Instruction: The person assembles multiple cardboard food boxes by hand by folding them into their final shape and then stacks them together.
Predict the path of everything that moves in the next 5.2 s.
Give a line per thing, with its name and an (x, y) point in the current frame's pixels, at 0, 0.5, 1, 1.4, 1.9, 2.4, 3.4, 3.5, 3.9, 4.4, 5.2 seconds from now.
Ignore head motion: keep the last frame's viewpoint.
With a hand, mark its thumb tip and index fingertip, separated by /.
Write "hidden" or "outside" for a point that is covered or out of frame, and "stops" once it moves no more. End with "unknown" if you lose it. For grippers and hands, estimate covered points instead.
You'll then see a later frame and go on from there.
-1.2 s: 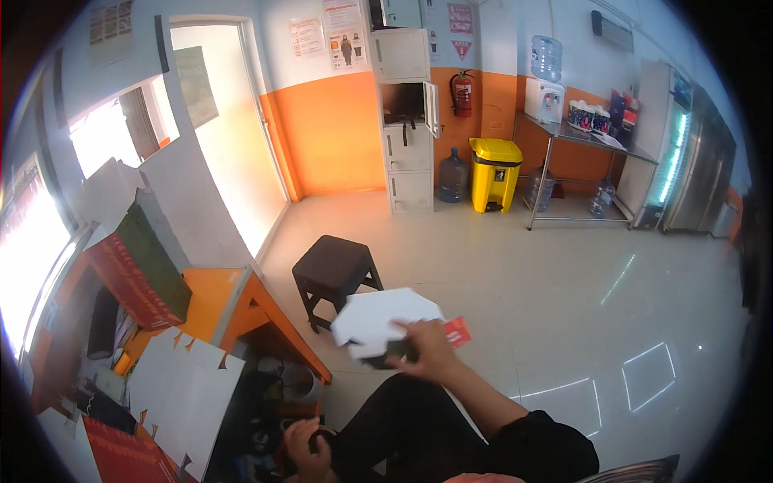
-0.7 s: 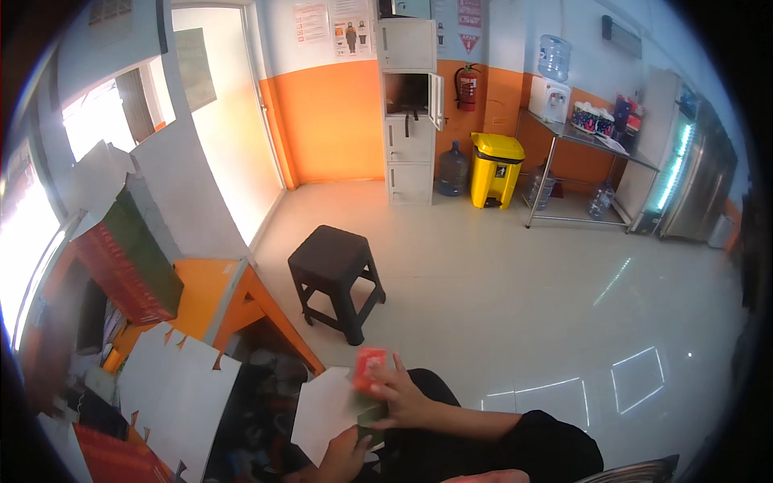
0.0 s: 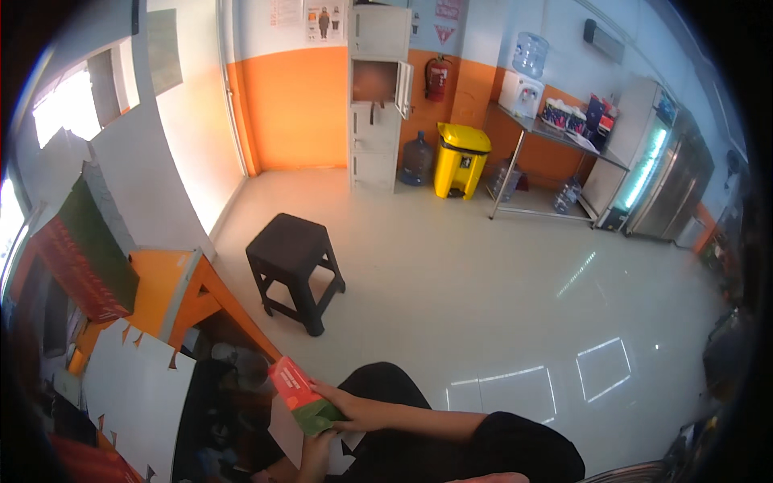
red and green cardboard food box: (302, 405) (306, 403) (311, 434) (301, 419) (336, 403) (327, 427) (368, 415) (370, 409) (345, 417) (343, 424) (311, 411)
left hand: (337, 427)/(335, 414) (328, 422)/(328, 412) (334, 434)/(327, 416) (332, 411)/(322, 391) (357, 399)/(350, 374) (349, 432)/(344, 407) (387, 421)/(379, 390) (400, 421)/(392, 390) (381, 421)/(367, 392) (344, 418)/(341, 399) (311, 406)/(310, 398)
right hand: (333, 423)/(315, 382) (341, 416)/(323, 388) (342, 429)/(320, 408) (343, 421)/(312, 396) (379, 412)/(354, 385) (368, 427)/(338, 394) (409, 412)/(381, 396) (414, 412)/(389, 395) (391, 430)/(358, 409) (371, 423)/(337, 403) (362, 391)/(338, 380)

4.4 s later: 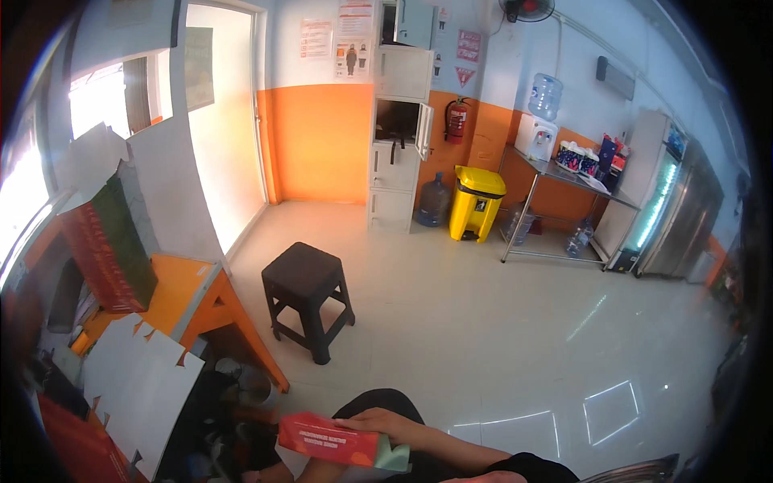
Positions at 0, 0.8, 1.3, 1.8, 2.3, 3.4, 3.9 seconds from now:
red and green cardboard food box: (338, 444) (308, 428) (302, 432) (261, 431) (267, 427) (292, 436) (265, 441)
left hand: (339, 439)/(339, 421) (309, 423)/(309, 416) (306, 429)/(297, 415) (262, 431)/(256, 417) (275, 439)/(256, 411) (281, 436)/(261, 417) (259, 442)/(240, 427)
right hand: (365, 445)/(334, 422) (360, 412)/(338, 401) (320, 415)/(312, 383) (295, 431)/(277, 410) (312, 446)/(285, 424) (333, 447)/(304, 432) (302, 452)/(279, 440)

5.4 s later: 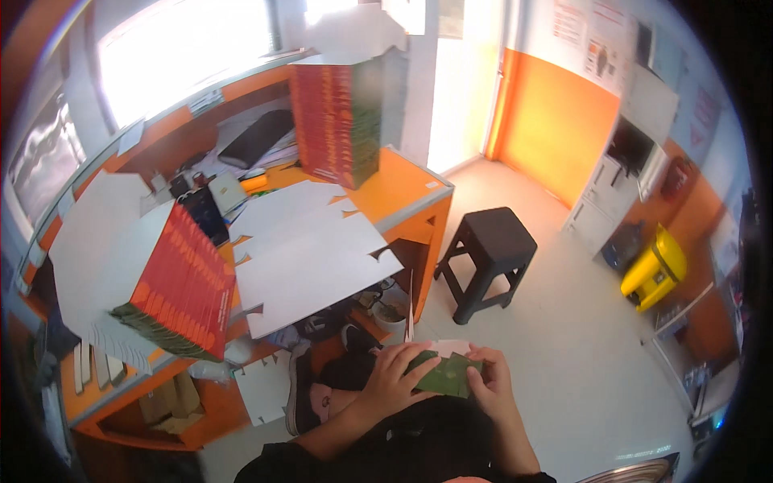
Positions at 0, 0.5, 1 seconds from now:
red and green cardboard food box: (442, 367) (441, 378) (460, 378)
left hand: (436, 388)/(436, 355) (436, 408)/(436, 382) (448, 412)/(448, 383)
right hand: (467, 373)/(469, 360) (465, 377)/(473, 358) (517, 375)/(532, 334)

